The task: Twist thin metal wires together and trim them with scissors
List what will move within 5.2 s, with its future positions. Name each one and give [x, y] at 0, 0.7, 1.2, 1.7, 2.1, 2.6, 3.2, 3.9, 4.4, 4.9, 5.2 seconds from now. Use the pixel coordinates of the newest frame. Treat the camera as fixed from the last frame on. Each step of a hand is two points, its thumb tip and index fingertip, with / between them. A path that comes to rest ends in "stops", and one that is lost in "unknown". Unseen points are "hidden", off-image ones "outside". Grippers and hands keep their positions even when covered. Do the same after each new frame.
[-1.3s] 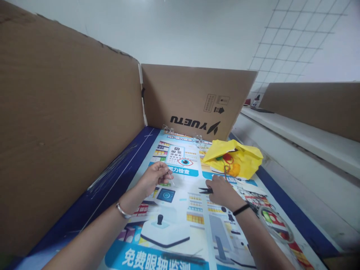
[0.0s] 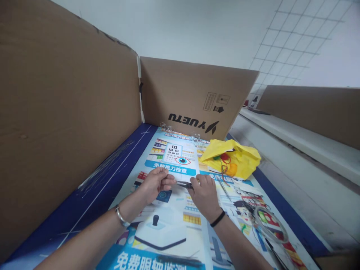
yellow-handled pliers: [188, 185] [188, 189] [185, 193] [184, 198] [185, 198] [184, 197] [205, 187] hidden hidden hidden [209, 188]
long thin metal wire: [176, 181] [176, 186] [173, 188] [174, 192] [174, 193] [173, 193] [166, 168] [181, 179] [176, 172] [173, 171] [173, 171]
left hand: [170, 171]/[167, 174] [175, 175]/[171, 179] [173, 174]/[171, 176] [175, 181]/[175, 183] [176, 182]/[175, 184] [175, 182]/[175, 184] [156, 172]/[159, 172] [164, 178]/[167, 179] [156, 173]/[161, 172] [157, 171]/[160, 172] [161, 171]/[163, 172]
right hand: [190, 186]/[191, 182] [192, 187]/[190, 183] [188, 195]/[190, 194] [183, 202]/[190, 201] [182, 202]/[190, 201] [184, 201]/[189, 199] [201, 191]/[208, 185] [195, 185]/[198, 189] [190, 175]/[191, 180] [187, 173]/[184, 175] [184, 172]/[183, 174]

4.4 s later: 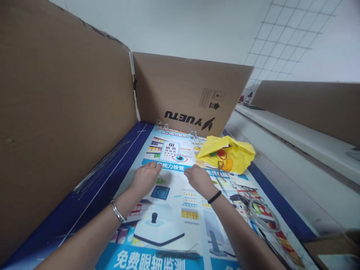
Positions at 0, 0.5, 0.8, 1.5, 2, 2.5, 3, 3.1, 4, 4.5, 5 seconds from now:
left hand: [153, 171]/[158, 170] [154, 170]/[158, 170] [158, 169]/[160, 170] [162, 168]/[161, 169] [162, 168]/[164, 167] [161, 173]/[165, 172] [165, 172]/[165, 175] [164, 172]/[164, 175] [162, 172]/[160, 173] stops
right hand: [187, 172]/[188, 177] [184, 171]/[181, 173] [181, 170]/[180, 171] [178, 168]/[178, 171] [180, 169]/[180, 171] [180, 171]/[176, 169] [178, 172]/[173, 172] [178, 171]/[173, 171] [181, 172]/[176, 172] [180, 172]/[177, 172] [180, 176]/[178, 172]

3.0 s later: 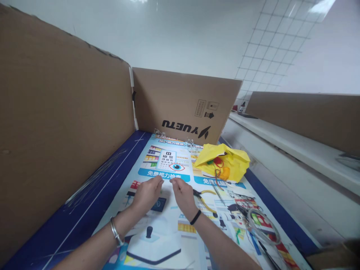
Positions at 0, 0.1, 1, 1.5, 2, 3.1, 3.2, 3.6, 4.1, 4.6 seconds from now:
left hand: [161, 181]/[162, 185] [160, 181]/[161, 185] [159, 181]/[156, 183] [158, 182]/[155, 182] [158, 183]/[155, 184] [156, 182]/[156, 186] [156, 182]/[155, 186] [152, 179]/[152, 185] [153, 180]/[149, 187] [159, 185]/[163, 176]
right hand: [174, 181]/[169, 181] [175, 180]/[170, 180] [178, 181]/[173, 181] [177, 182]/[174, 181] [177, 185]/[175, 181] [180, 183]/[177, 185] [179, 184]/[176, 186] [182, 180]/[178, 179] [178, 189]/[172, 187] [177, 188]/[174, 183]

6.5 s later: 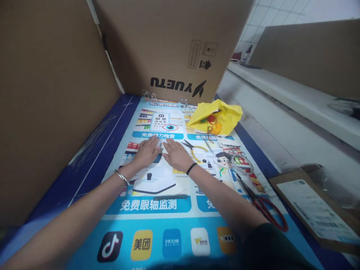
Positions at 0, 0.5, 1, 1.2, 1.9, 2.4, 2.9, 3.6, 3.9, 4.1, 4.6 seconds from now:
bundle of cut wires: [170, 197] [170, 197] [171, 199] [166, 201] [161, 204] stops
left hand: [159, 147]/[160, 139] [168, 198]/[169, 189] [162, 197]/[168, 196] [159, 201]/[164, 199] [159, 159]/[158, 146] [156, 171]/[158, 165] [159, 201]/[159, 203] [155, 194]/[152, 196] [150, 189]/[150, 194] [151, 190]/[150, 194] [155, 190]/[154, 196]
right hand: [163, 154]/[164, 143] [167, 152]/[166, 145] [169, 151]/[167, 145] [170, 151]/[167, 146] [170, 151]/[166, 147] [170, 151]/[167, 148] [171, 152]/[168, 152] [170, 153]/[167, 152] [168, 151]/[164, 147] [166, 149]/[163, 146] [166, 149]/[163, 145]

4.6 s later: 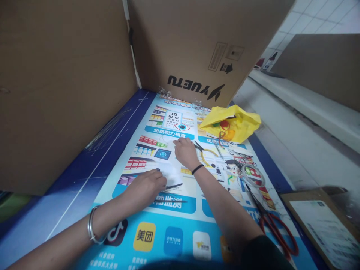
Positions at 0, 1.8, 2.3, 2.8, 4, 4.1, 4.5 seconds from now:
short thin metal wire: [172, 184] [173, 150] [171, 149] [171, 149] [170, 147] [170, 145] [170, 141]
left hand: [163, 186]/[161, 191] [169, 150]/[168, 152] [162, 152]/[169, 149] [161, 152]/[167, 150] [163, 147]/[166, 148] [162, 144]/[165, 144] [154, 140]/[159, 142]
right hand: [176, 147]/[174, 143] [174, 152]/[172, 153] [177, 151]/[173, 148] [175, 151]/[175, 152] [178, 149]/[173, 150] [180, 148]/[175, 149] [186, 145]/[181, 142]

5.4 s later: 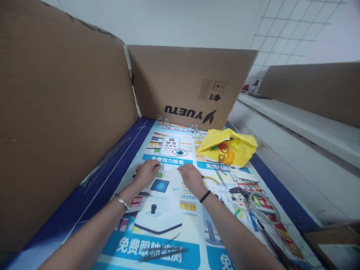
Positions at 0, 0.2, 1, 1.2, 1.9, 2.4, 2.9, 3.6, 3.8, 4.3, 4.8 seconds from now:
long thin metal wire: [169, 167] [166, 174] [157, 217] [158, 230] [163, 251] [166, 236] [166, 243] [167, 238] [166, 239] [168, 228] [168, 221]
short thin metal wire: [169, 167] [166, 175] [157, 219] [158, 232] [163, 253] [166, 238] [166, 245] [167, 241] [166, 241] [168, 230] [168, 223]
bundle of cut wires: [164, 253] [164, 253] [164, 253] [164, 253] [153, 268] [159, 267] stops
left hand: [159, 167]/[160, 169] [158, 171]/[161, 172] [146, 220]/[148, 223] [146, 226]/[148, 230] [153, 255]/[153, 255] [157, 227]/[160, 231] [156, 254]/[157, 260] [152, 248]/[158, 258] [151, 244]/[160, 249] [150, 232]/[155, 234] [154, 225]/[158, 221]
right hand: [181, 170]/[177, 171] [175, 177]/[172, 179] [169, 228]/[173, 233] [172, 254]/[171, 258] outside [178, 249]/[173, 251] [175, 254]/[175, 256] [175, 255]/[174, 252] [175, 252]/[175, 251] [181, 236]/[179, 239] [184, 229]/[182, 230]

